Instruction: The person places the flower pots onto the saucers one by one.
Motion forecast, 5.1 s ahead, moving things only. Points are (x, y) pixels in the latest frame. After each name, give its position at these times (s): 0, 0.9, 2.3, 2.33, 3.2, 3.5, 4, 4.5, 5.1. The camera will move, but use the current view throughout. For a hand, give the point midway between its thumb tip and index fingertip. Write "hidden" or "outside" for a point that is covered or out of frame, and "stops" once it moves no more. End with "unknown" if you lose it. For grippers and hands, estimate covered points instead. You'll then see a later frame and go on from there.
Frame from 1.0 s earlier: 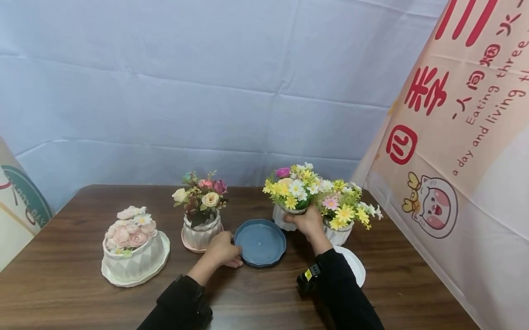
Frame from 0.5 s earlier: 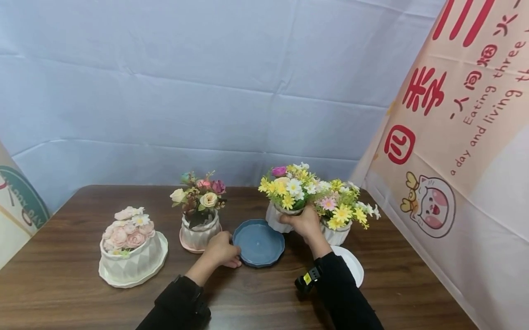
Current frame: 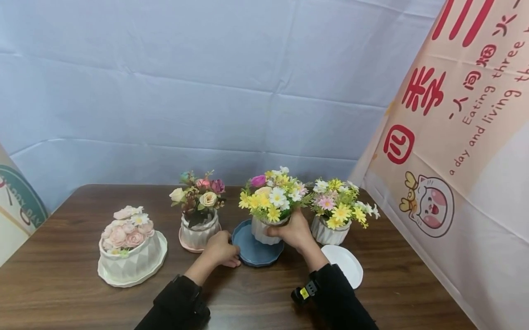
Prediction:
white pot with yellow, white and magenta flowers: (269, 207) (257, 218) (258, 209) stops
left hand: (242, 246) (243, 245) (242, 237) (242, 236) (243, 237) (245, 241) (251, 246) (249, 251) (271, 258)
right hand: (284, 213) (273, 226) (276, 217) (276, 216) (274, 214) (273, 216) (276, 227) (282, 233) (294, 237)

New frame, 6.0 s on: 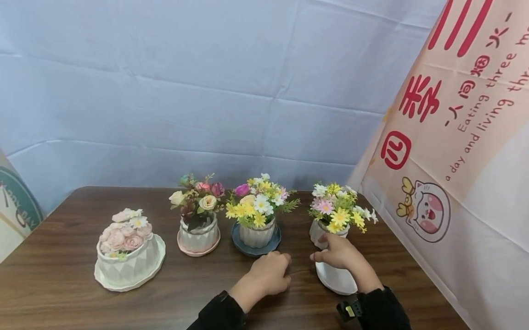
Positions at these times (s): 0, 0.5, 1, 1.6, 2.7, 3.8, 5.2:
white saucer: (337, 276) (337, 276) (337, 276) (340, 272) (340, 271) (322, 271) (307, 265)
left hand: (295, 271) (308, 269) (318, 268) (326, 273) (324, 269) (305, 266) (291, 265)
right hand: (320, 248) (340, 253) (345, 233) (335, 226) (339, 232) stops

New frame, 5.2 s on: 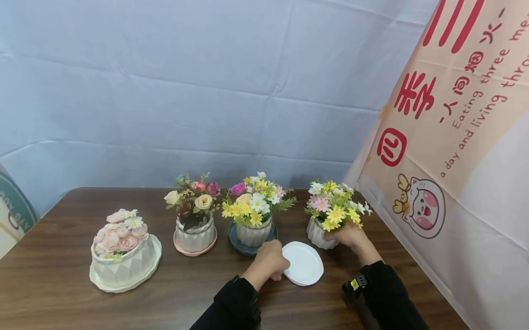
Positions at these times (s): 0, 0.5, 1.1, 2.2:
white pot with yellow, pink and white daisies: (329, 214) (332, 211) (327, 217) (311, 243)
right hand: (335, 231) (335, 221) (329, 226) (312, 251)

